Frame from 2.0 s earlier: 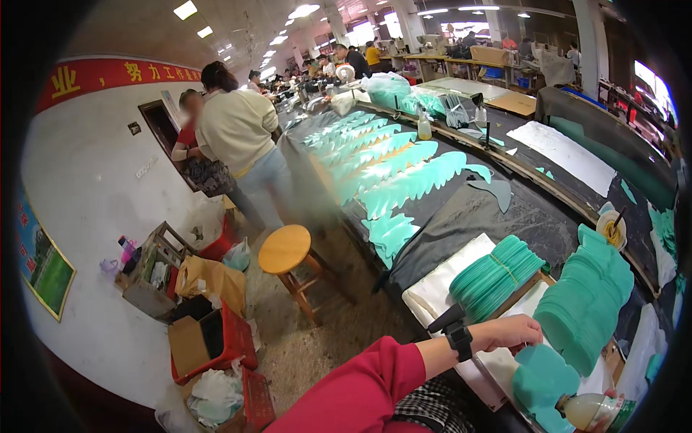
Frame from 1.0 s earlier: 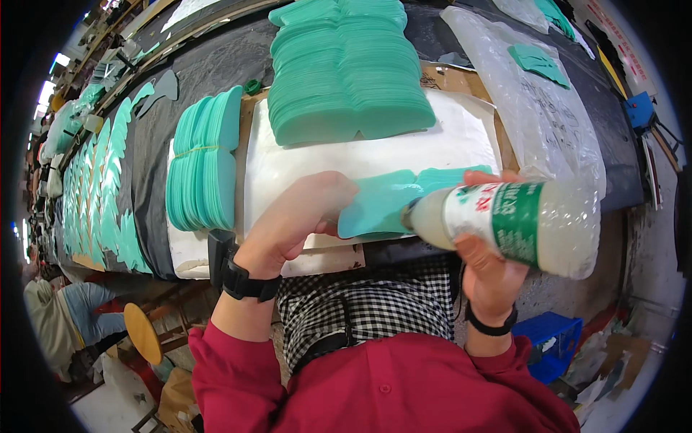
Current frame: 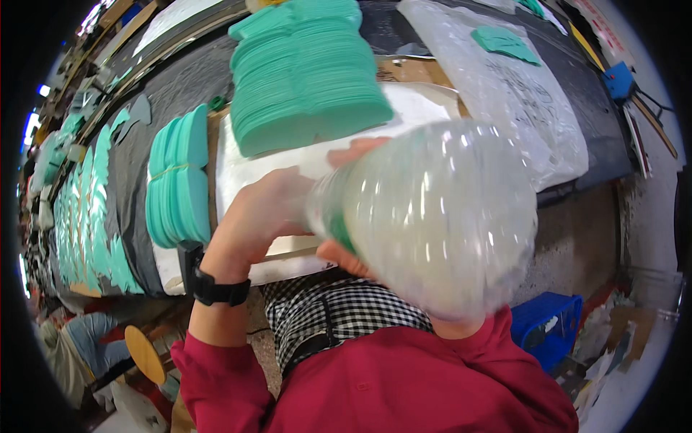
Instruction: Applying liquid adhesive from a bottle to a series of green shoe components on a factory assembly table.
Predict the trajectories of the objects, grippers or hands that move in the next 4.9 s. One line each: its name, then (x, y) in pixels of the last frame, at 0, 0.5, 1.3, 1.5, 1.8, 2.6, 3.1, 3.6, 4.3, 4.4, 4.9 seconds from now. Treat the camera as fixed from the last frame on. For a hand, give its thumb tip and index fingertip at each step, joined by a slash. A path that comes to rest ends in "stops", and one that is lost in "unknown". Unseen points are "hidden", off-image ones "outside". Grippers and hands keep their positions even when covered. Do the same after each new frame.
plastic glue bottle with green and white label: (422, 211) (574, 190) (567, 176) (577, 190) (550, 186) (432, 162) (523, 139) (293, 151) (528, 164) (510, 154) (208, 206)
thin green shoe piece: (360, 184) (373, 183) (367, 195) (377, 183) (382, 224) (379, 195) stops
left hand: (311, 206)/(315, 182) (295, 187)/(302, 175) (287, 205)/(291, 194) (286, 208)/(292, 197) (286, 217)/(296, 206) (311, 245)/(322, 228) (302, 249)/(302, 234) (284, 260)/(285, 247) (278, 247)/(287, 236) (278, 246)/(288, 234) (248, 255)/(246, 240)
right hand: (333, 242)/(360, 148) (563, 187)/(590, 152) (550, 173)/(571, 148) (568, 182)/(589, 158) (537, 192)/(567, 143) (363, 207)/(386, 152) (477, 154)/(500, 122) (276, 225)/(284, 160) (487, 170)/(513, 132) (476, 163)/(501, 130) (243, 237)/(231, 168)

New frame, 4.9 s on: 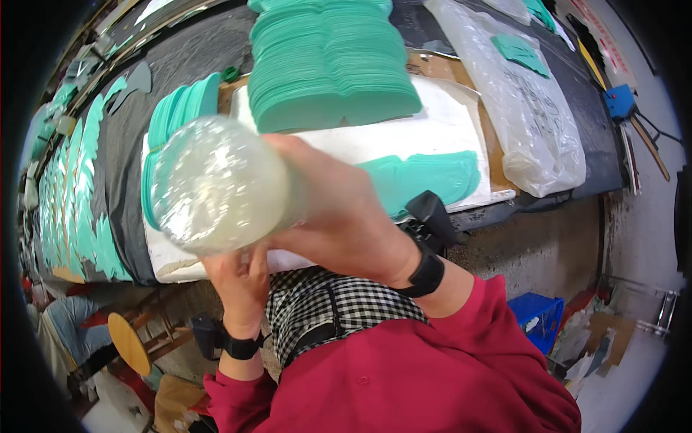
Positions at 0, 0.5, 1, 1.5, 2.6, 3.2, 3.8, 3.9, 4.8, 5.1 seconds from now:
plastic glue bottle with green and white label: (229, 187) (353, 95) (547, 151) (278, 160) (481, 130) (564, 181) (468, 137) (405, 126) (274, 127) (429, 151)
thin green shoe piece: (341, 109) (341, 109) (341, 109) (341, 109) (342, 104) (389, 182) (371, 192) (364, 207) (384, 192) (384, 192)
left hand: (255, 243)/(254, 227) (251, 213)/(260, 197) (229, 179)/(235, 167) (201, 176)/(204, 159) (302, 123)/(292, 87) (338, 203)/(335, 159) (341, 207)/(335, 173) (338, 209)/(332, 185) (265, 227)/(266, 213) (262, 225)/(264, 209)
right hand: (266, 224)/(264, 143) (353, 170)/(381, 98) (500, 165)/(524, 131) (284, 224)/(289, 143) (481, 146)/(481, 120) (586, 205)/(579, 149) (397, 183)/(433, 122) (373, 184)/(412, 116) (273, 199)/(289, 120) (362, 214)/(385, 153)

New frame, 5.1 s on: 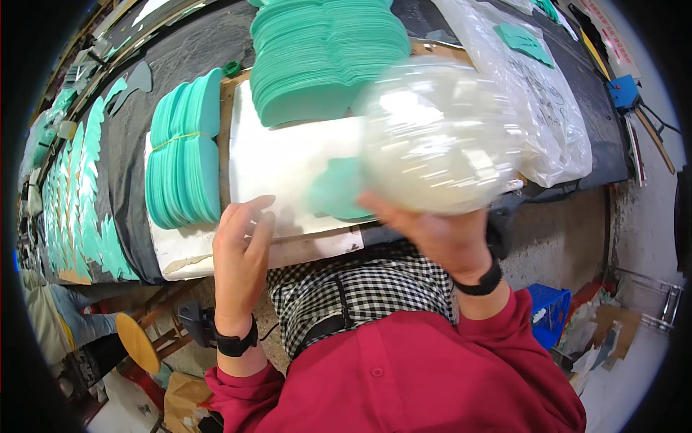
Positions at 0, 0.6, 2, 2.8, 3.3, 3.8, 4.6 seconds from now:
plastic glue bottle with green and white label: (438, 139) (460, 79) (470, 124) (553, 177) (563, 176) (586, 195) (517, 104)
thin green shoe piece: (346, 186) (346, 186) (346, 186) (417, 175) (426, 173) (440, 164) (416, 173)
left hand: (267, 219)/(269, 203) (271, 217)/(278, 204) (282, 192)/(288, 184) (308, 220)/(301, 186) (301, 178)/(302, 170) (303, 152)/(300, 152) (302, 172)/(302, 171)
right hand: (370, 206)/(393, 141) (409, 118)/(432, 75) (423, 185)/(455, 123) (561, 178)/(561, 151) (565, 172)/(569, 150) (599, 196)/(601, 173) (465, 136)/(485, 105)

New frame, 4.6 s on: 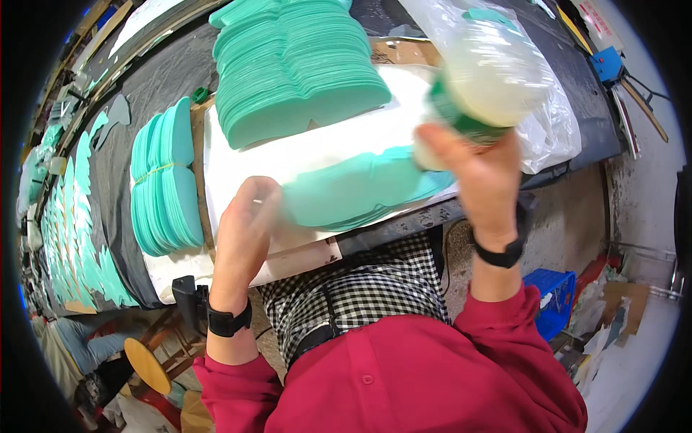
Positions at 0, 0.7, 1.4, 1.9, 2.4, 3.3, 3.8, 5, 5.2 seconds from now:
plastic glue bottle with green and white label: (478, 92) (199, 176) (527, 150) (268, 175) (202, 140) (540, 185) (530, 167) (353, 65) (229, 102)
thin green shoe piece: (309, 114) (309, 114) (309, 114) (309, 114) (309, 114) (310, 105) (305, 112) (247, 179) (247, 179)
left hand: (273, 190)/(275, 189) (198, 218)/(188, 191) (208, 214)/(197, 190) (196, 240)/(184, 216) (206, 236)/(195, 211) (277, 128)/(260, 72) (266, 147)/(255, 111) (251, 227)/(252, 213) (252, 227)/(253, 212)
right hand: (423, 135)/(444, 98) (233, 219)/(225, 145) (488, 161)/(522, 122) (263, 246)/(253, 170) (221, 205)/(212, 135) (543, 185)/(545, 156) (537, 172)/(534, 136) (305, 130)/(318, 81) (225, 166)/(229, 102)

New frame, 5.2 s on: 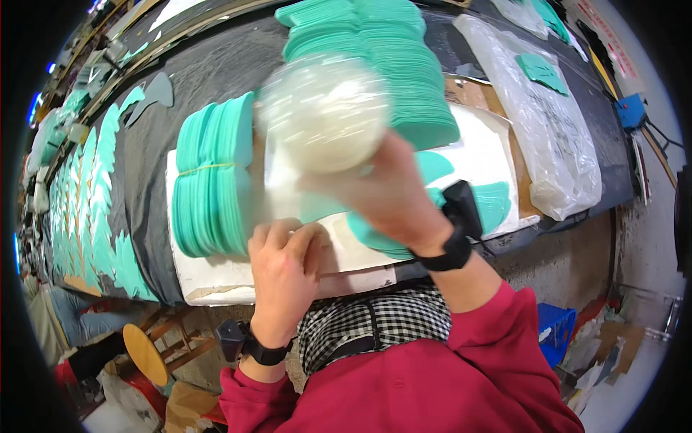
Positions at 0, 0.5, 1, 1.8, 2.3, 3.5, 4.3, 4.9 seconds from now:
plastic glue bottle with green and white label: (327, 117) (512, 128) (349, 116) (287, 137) (342, 124) (500, 124) (271, 139) (442, 106)
left hand: (309, 244)/(313, 229) (315, 231)/(310, 210) (314, 258)/(312, 239) (324, 238)/(314, 235) (332, 229)/(321, 226) (304, 231)/(301, 209) (261, 263)/(255, 245) (296, 218)/(292, 200)
right hand: (311, 185)/(325, 117) (472, 146)/(483, 117) (318, 188)/(332, 121) (288, 188)/(279, 156) (335, 164)/(328, 117) (451, 158)/(465, 116) (273, 204)/(279, 129) (399, 172)/(404, 115)

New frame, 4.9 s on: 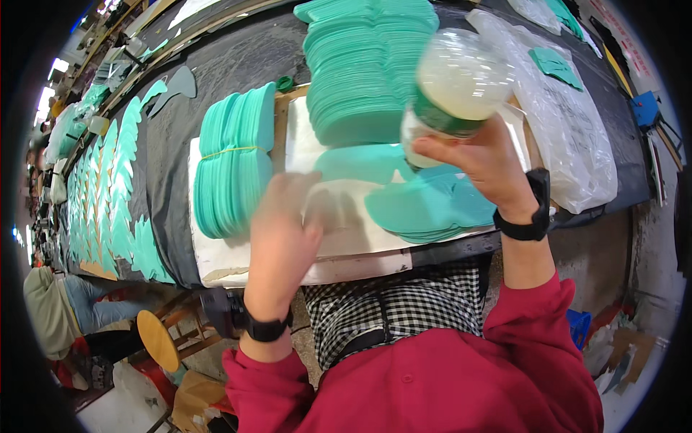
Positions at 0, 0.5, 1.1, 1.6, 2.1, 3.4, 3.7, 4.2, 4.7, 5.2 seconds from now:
plastic glue bottle with green and white label: (456, 92) (496, 101) (478, 105) (566, 165) (596, 193) (589, 153) (562, 179) (459, 118) (584, 169) (404, 119)
thin green shoe piece: (381, 163) (396, 169) (392, 173) (402, 156) (440, 190) (435, 204) stops
left hand: (317, 199)/(313, 183) (319, 172)/(312, 168) (316, 181)/(316, 180) (327, 168)/(327, 161) (388, 237)/(408, 225) (373, 241)/(394, 228) (368, 239)/(384, 232) (334, 249)/(350, 240) (358, 235)/(376, 227) (368, 246)/(392, 233)
right hand: (416, 154)/(420, 101) (457, 133)/(474, 93) (433, 149)/(451, 100) (553, 163)/(565, 142) (594, 187)/(607, 164) (553, 158)/(563, 139) (516, 197)/(532, 166) (400, 190)/(423, 125) (551, 178)/(562, 159) (402, 193)/(434, 126)

